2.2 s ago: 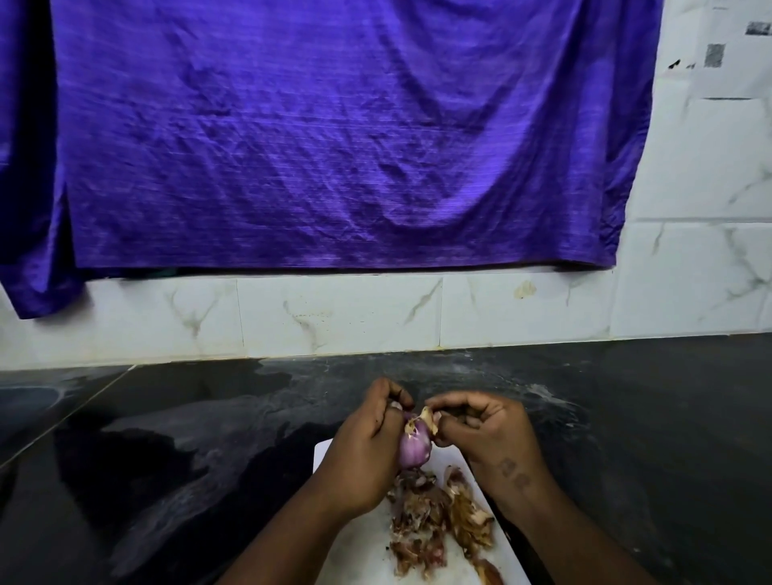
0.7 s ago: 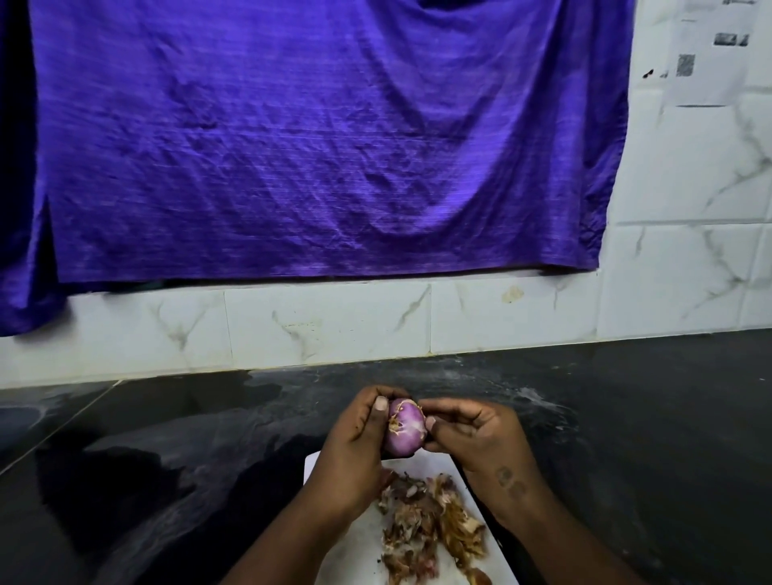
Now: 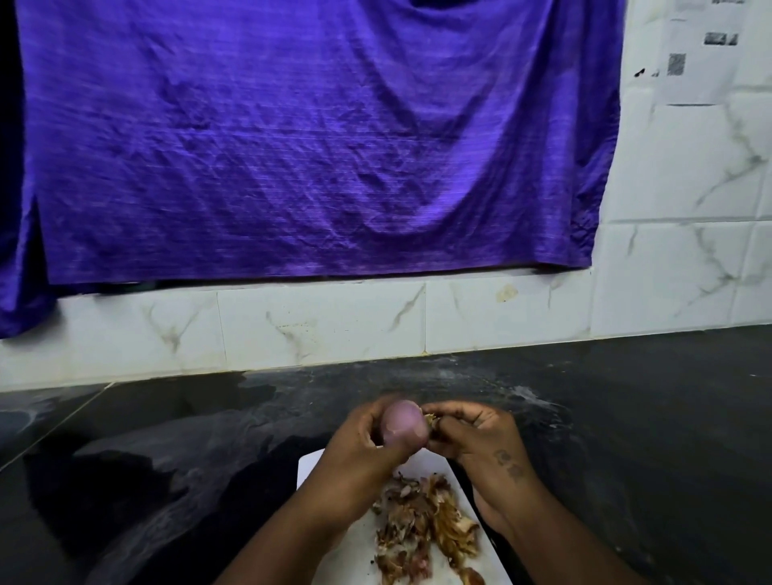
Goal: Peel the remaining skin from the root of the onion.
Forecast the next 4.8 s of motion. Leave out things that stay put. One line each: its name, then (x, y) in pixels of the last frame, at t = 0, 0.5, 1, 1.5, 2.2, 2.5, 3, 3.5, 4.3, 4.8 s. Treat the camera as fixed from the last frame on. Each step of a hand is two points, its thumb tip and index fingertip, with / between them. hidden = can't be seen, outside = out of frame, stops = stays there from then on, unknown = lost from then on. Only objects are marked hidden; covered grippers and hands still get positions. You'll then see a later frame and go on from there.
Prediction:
small red onion: (404, 423) (387, 402) (403, 430) (406, 439) (403, 420) (403, 418) (394, 390) (403, 408) (403, 425) (408, 427)
left hand: (422, 420)/(423, 412) (392, 419)/(390, 389) (402, 448)/(404, 389) (404, 456)/(419, 406) (408, 440)/(408, 390) (407, 438)/(407, 393) (390, 412)/(394, 376) (396, 415)/(391, 386) (397, 440)/(405, 403) (400, 442)/(411, 405)
right hand: (431, 424)/(422, 413) (434, 439)/(413, 445) (421, 423)/(416, 406) (424, 438)/(415, 416) (441, 409)/(427, 400) (430, 409)/(426, 398) (431, 437)/(416, 438) (438, 398)/(431, 392) (427, 421)/(418, 401) (439, 418)/(424, 399)

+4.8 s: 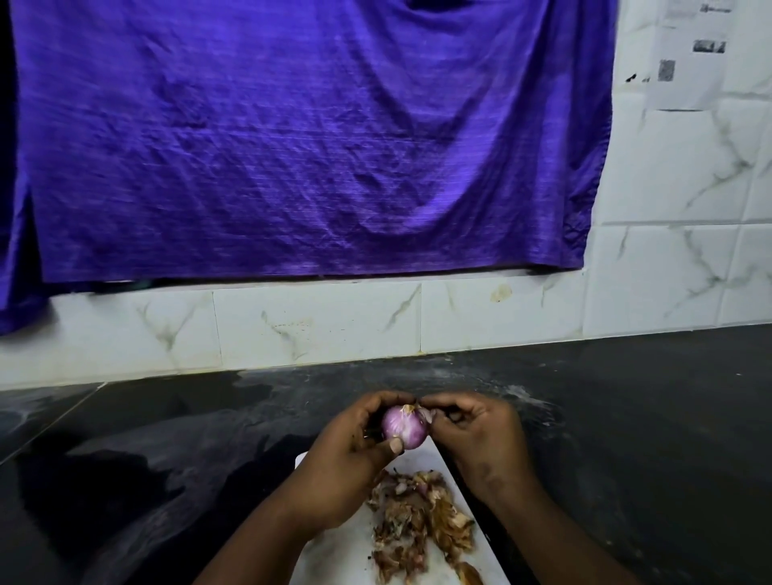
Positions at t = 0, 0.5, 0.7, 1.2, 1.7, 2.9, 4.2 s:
small red onion: (405, 426) (397, 417) (396, 418) (402, 424) (411, 419) (377, 399) (409, 412)
left hand: (397, 440)/(408, 404) (375, 407)/(391, 398) (378, 411)/(390, 398) (392, 416)/(403, 399) (401, 411)/(412, 392) (353, 384)/(382, 383) (413, 431)/(399, 406)
right hand: (435, 416)/(421, 398) (433, 415)/(420, 405) (429, 407)/(417, 408) (424, 415)/(419, 389) (435, 411)/(431, 380) (409, 428)/(402, 410) (414, 418)/(407, 388)

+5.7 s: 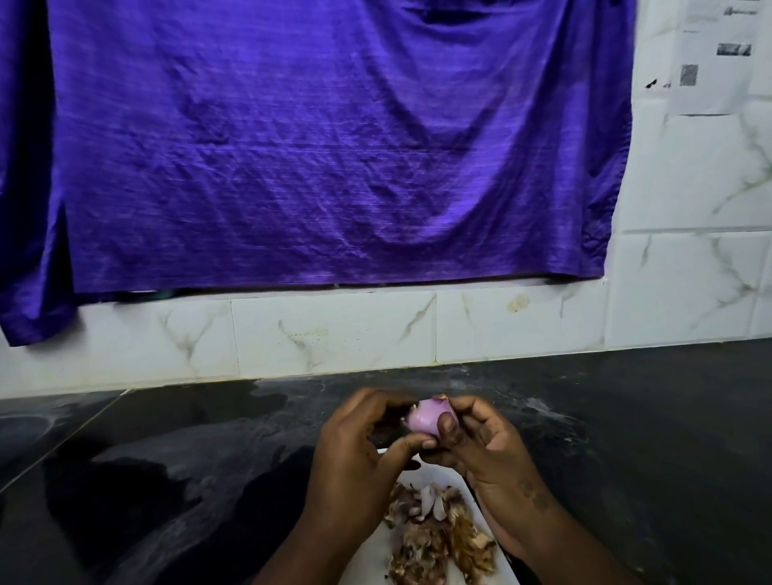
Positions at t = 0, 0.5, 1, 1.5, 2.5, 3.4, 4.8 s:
small red onion: (431, 417) (434, 418) (457, 409) (429, 426) (431, 444) (431, 444) (439, 427)
left hand: (426, 435)/(421, 412) (427, 436)/(416, 437) (444, 469)/(419, 471) (442, 448)/(425, 406) (455, 472)/(416, 441) (451, 472)/(419, 440) (434, 453)/(425, 445)
right hand: (432, 414)/(430, 403) (440, 415)/(429, 405) (483, 395)/(446, 396) (445, 418)/(430, 395) (439, 409)/(414, 423) (438, 411)/(414, 418) (442, 417)/(421, 398)

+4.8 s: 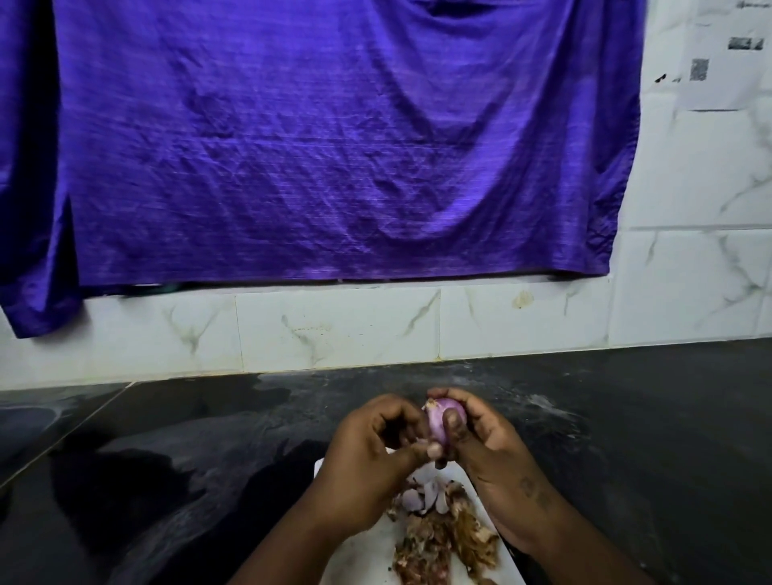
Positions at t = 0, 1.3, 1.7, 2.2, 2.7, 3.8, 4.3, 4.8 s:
small red onion: (444, 421) (434, 436) (449, 421) (467, 416) (442, 402) (435, 445) (454, 426) (468, 412)
left hand: (438, 447)/(429, 439) (455, 459)/(426, 435) (453, 449)/(426, 447) (458, 457)/(437, 458) (443, 445)/(421, 424) (454, 470)/(427, 435) (449, 462)/(440, 453) (461, 493)/(432, 460)
right hand: (447, 411)/(425, 392) (456, 405)/(413, 413) (472, 393)/(429, 405) (492, 384)/(452, 390) (449, 416)/(442, 385) (440, 414)/(418, 424) (464, 402)/(439, 413) (501, 390)/(451, 404)

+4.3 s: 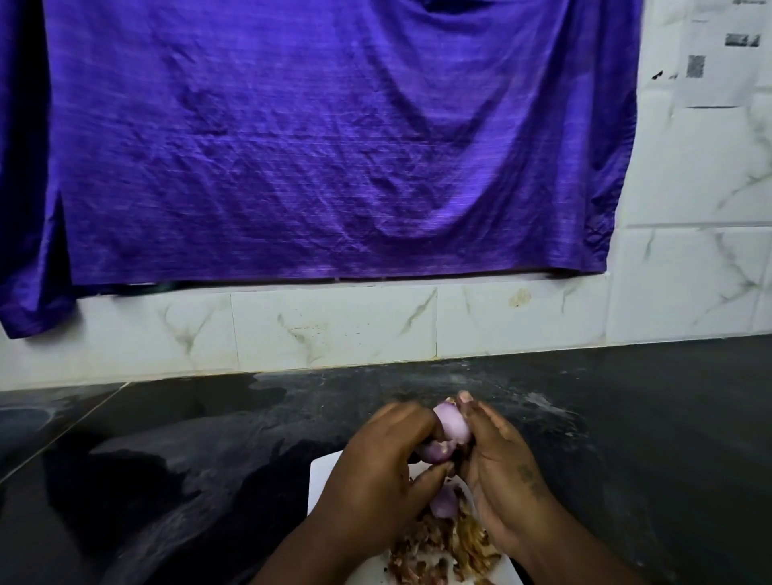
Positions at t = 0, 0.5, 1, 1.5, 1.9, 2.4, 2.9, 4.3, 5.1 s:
small red onion: (450, 425) (465, 411) (442, 419) (443, 422) (451, 411) (442, 423) (462, 419) (443, 416) (446, 417)
left hand: (445, 461)/(436, 452) (458, 492)/(428, 459) (436, 429)/(426, 402) (435, 432)/(424, 428) (437, 440)/(431, 416) (428, 430)/(429, 428) (441, 449)/(441, 425) (433, 438)/(425, 414) (413, 432)/(416, 439)
right hand: (461, 401)/(435, 412) (498, 388)/(448, 402) (468, 393)/(428, 401) (458, 398)/(424, 406) (468, 395)/(445, 394) (457, 406)/(431, 409) (468, 395)/(455, 397) (434, 404)/(449, 405) (450, 410)/(451, 413)

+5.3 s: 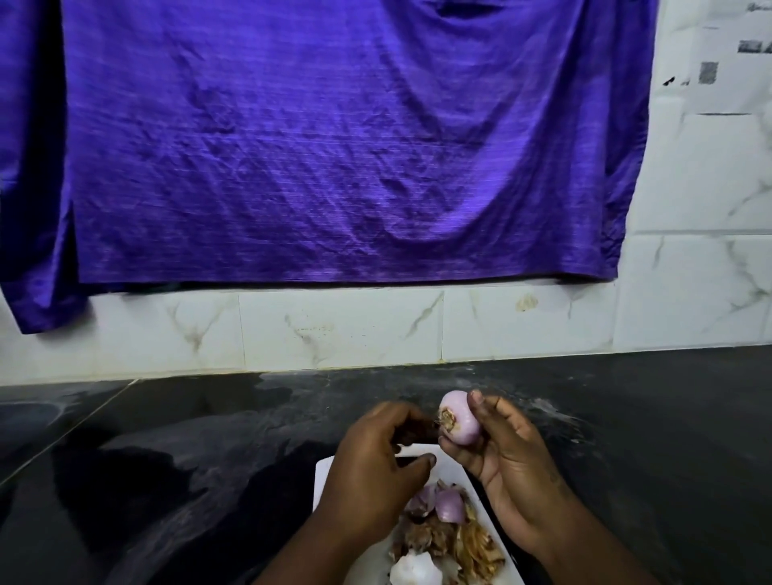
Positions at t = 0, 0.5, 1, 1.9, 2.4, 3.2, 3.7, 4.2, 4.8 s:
small red onion: (460, 417) (449, 420) (457, 417) (453, 423) (456, 419) (463, 412) (458, 419) (454, 420) (431, 420)
left hand: (430, 456)/(433, 435) (434, 432)/(436, 407) (411, 427)/(420, 403) (430, 430)/(431, 427) (429, 426)/(435, 416) (421, 418)/(409, 449) (435, 422)/(437, 417) (453, 426)/(431, 458) (444, 448)/(437, 403)
right hand: (469, 403)/(457, 408) (453, 424)/(450, 409) (474, 401)/(451, 406) (430, 434)/(458, 415) (450, 419)/(463, 409) (480, 393)/(463, 397) (477, 399)/(449, 399) (458, 406)/(461, 402) (472, 398)/(459, 404)

